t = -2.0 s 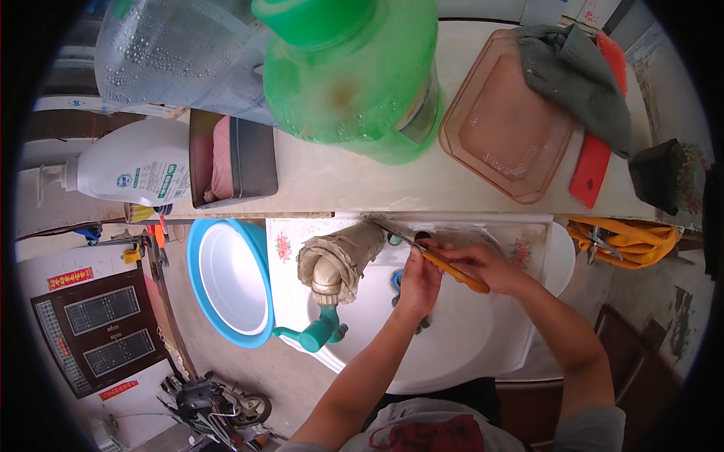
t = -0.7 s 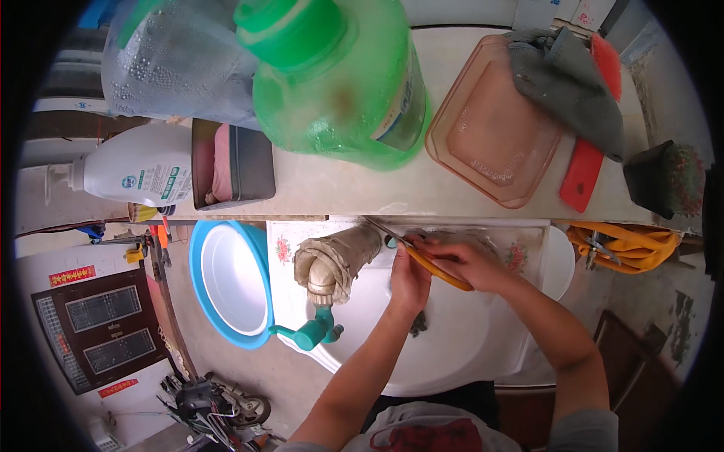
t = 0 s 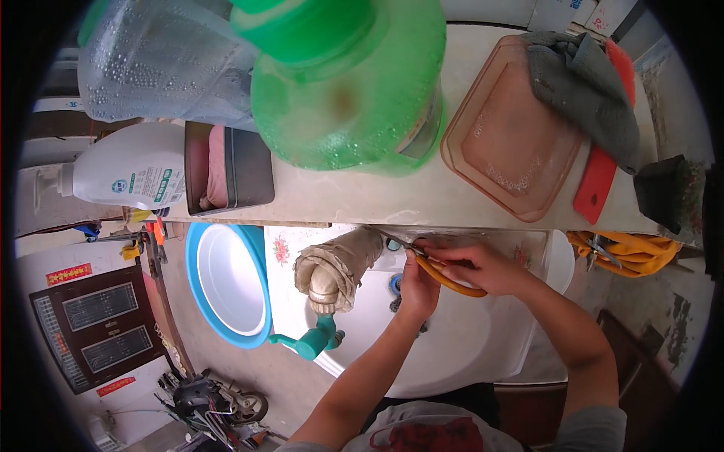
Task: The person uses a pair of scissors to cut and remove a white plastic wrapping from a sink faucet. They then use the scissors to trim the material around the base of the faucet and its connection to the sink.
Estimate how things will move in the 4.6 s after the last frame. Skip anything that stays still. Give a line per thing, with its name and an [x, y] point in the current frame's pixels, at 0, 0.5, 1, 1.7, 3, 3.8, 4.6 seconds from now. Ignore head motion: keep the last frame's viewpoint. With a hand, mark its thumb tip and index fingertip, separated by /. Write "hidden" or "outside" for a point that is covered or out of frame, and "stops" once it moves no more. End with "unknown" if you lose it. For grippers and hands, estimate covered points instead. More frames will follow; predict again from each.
scissors with orange and red handles: [430, 258] [430, 261] [430, 257] [435, 257] [414, 270] [420, 295] [421, 293]
left hand: [403, 248]/[427, 242] [403, 245]/[432, 245] [402, 239]/[435, 240] [408, 240]/[438, 240] [400, 247]/[420, 259] [401, 292]/[431, 306] [414, 301]/[429, 307]
right hand: [441, 271]/[429, 253] [447, 282]/[429, 257] [443, 279]/[429, 249] [451, 277]/[433, 250] [422, 299]/[417, 271] [427, 256]/[440, 235] [413, 264]/[422, 235]

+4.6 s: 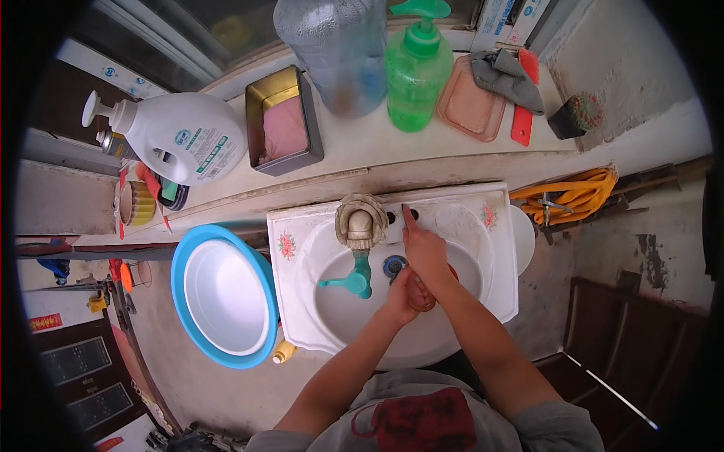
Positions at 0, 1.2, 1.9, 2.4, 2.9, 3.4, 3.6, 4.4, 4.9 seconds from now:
scissors with orange and red handles: [417, 262] [435, 264] [427, 264] [400, 257] [413, 256] [419, 256] [420, 260] [442, 248] [405, 255]
left hand: [412, 271]/[426, 274] [427, 268]/[437, 274] [422, 267]/[435, 273] [391, 264]/[409, 256] [398, 262]/[422, 256] [408, 258]/[431, 252] [412, 261]/[436, 253] [427, 252]/[451, 250] [393, 260]/[417, 250]
right hand: [406, 239]/[409, 213] [431, 232]/[440, 209] [424, 231]/[430, 209] [396, 223]/[398, 199] [408, 221]/[412, 196] [411, 218]/[414, 196] [412, 222]/[412, 201] [436, 215]/[440, 193] [395, 222]/[396, 197]

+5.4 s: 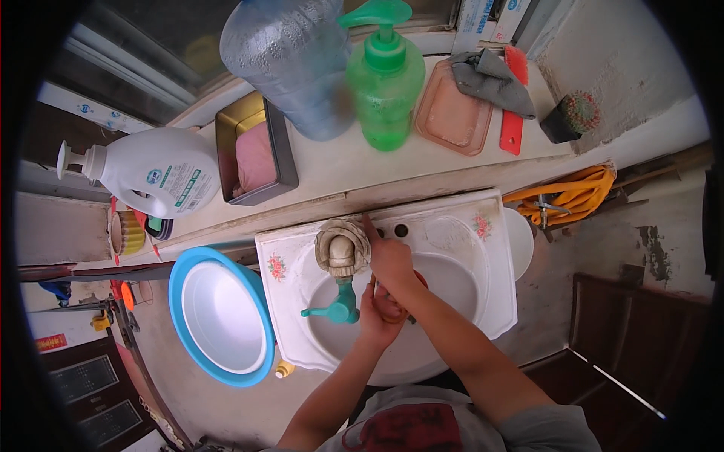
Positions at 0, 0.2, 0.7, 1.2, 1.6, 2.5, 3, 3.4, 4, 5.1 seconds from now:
scissors with orange and red handles: [385, 276] [416, 274] [409, 279] [417, 275] [421, 262] [421, 229] [424, 240] [412, 272] [392, 308] [486, 278]
left hand: [373, 285]/[395, 273] [398, 281]/[420, 273] [389, 291]/[408, 284] [402, 285]/[421, 275] [407, 278]/[423, 269] [324, 282]/[297, 268] [303, 286]/[295, 272] [319, 278]/[293, 257] [323, 276]/[297, 255] unknown
right hand: [376, 245]/[375, 215] [403, 241]/[403, 212] [398, 249]/[396, 221] [402, 243]/[400, 218] [394, 245]/[379, 219] [393, 232]/[366, 220] [394, 240]/[364, 228] [387, 258]/[371, 236] [381, 275]/[379, 252] [458, 256]/[450, 236]

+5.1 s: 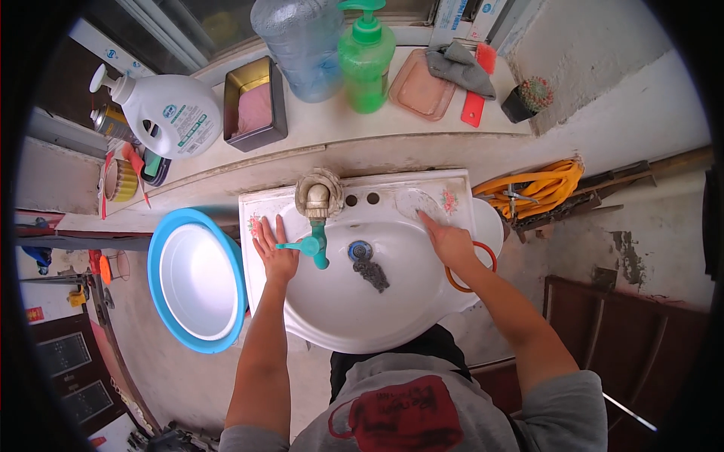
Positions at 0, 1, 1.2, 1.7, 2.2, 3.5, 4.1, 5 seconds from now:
scissors with orange and red handles: [457, 253] [464, 231] [479, 244] [478, 244] [468, 247] [463, 244] [460, 273] [430, 255]
right hand: [432, 230]/[425, 211] [445, 217]/[432, 198] [453, 221]/[440, 201] [459, 225]/[445, 201] [449, 226]/[438, 205] [446, 224]/[439, 202] [446, 247]/[444, 225] [435, 229]/[444, 210]

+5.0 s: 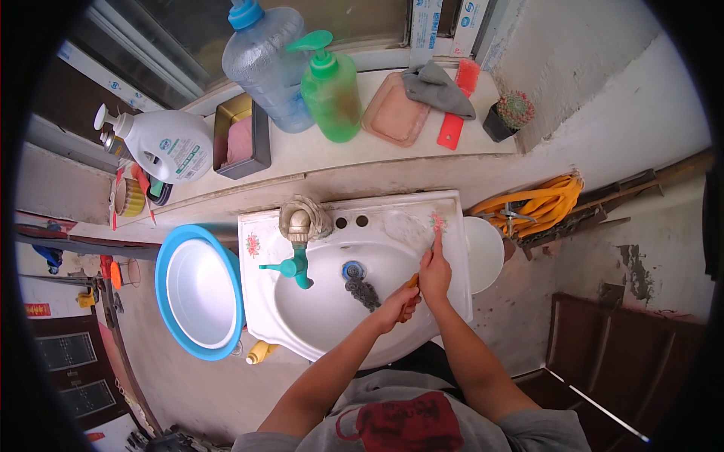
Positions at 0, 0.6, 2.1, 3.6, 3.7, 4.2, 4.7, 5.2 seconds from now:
scissors with orange and red handles: [420, 277] [404, 259] [405, 262] [372, 271] [367, 267] [346, 271] [359, 273] [370, 277]
left hand: [413, 286]/[421, 293] [391, 261]/[407, 266] [402, 270]/[416, 276] [363, 277]/[377, 279] [360, 276]/[375, 277] [345, 282]/[359, 281] [354, 282]/[369, 277] [369, 284]/[385, 279]
right hand: [425, 251]/[435, 232] [409, 234]/[419, 215] [406, 234]/[410, 215] [368, 243]/[373, 222] [369, 241]/[373, 221] [349, 245]/[352, 225] [357, 245]/[360, 225] [365, 246]/[365, 227]

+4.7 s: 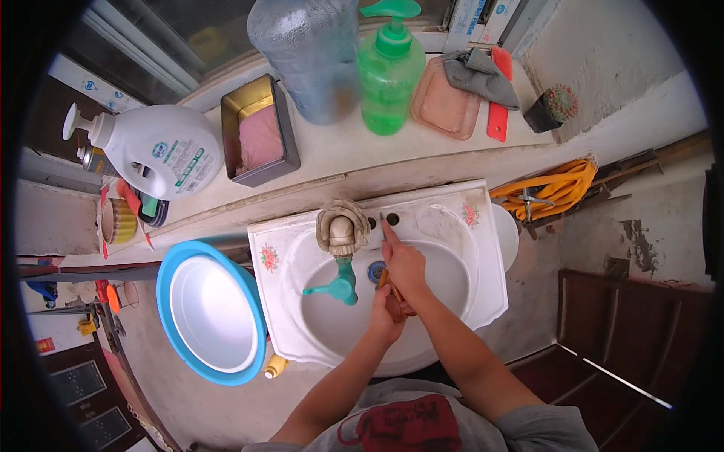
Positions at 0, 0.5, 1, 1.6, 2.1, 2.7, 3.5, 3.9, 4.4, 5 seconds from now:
scissors with orange and red handles: [390, 276] [404, 279] [403, 278] [417, 279] [418, 268] [429, 285] [435, 281] [438, 274] [446, 271] [427, 285]
left hand: [387, 286]/[402, 279] [404, 287]/[420, 279] [406, 285]/[421, 276] [420, 285]/[437, 284] [418, 281]/[433, 280] [428, 296]/[445, 293] [435, 292]/[452, 285] [436, 282]/[453, 283] [438, 279]/[452, 287] [431, 292]/[444, 296]
right hand: [384, 246]/[385, 224] [393, 246]/[390, 225] [393, 247]/[389, 226] [413, 245]/[410, 224] [413, 240]/[414, 220] [422, 257]/[423, 237] [425, 253]/[422, 234] [435, 246]/[435, 225] [445, 245]/[450, 226] [433, 257]/[437, 234]

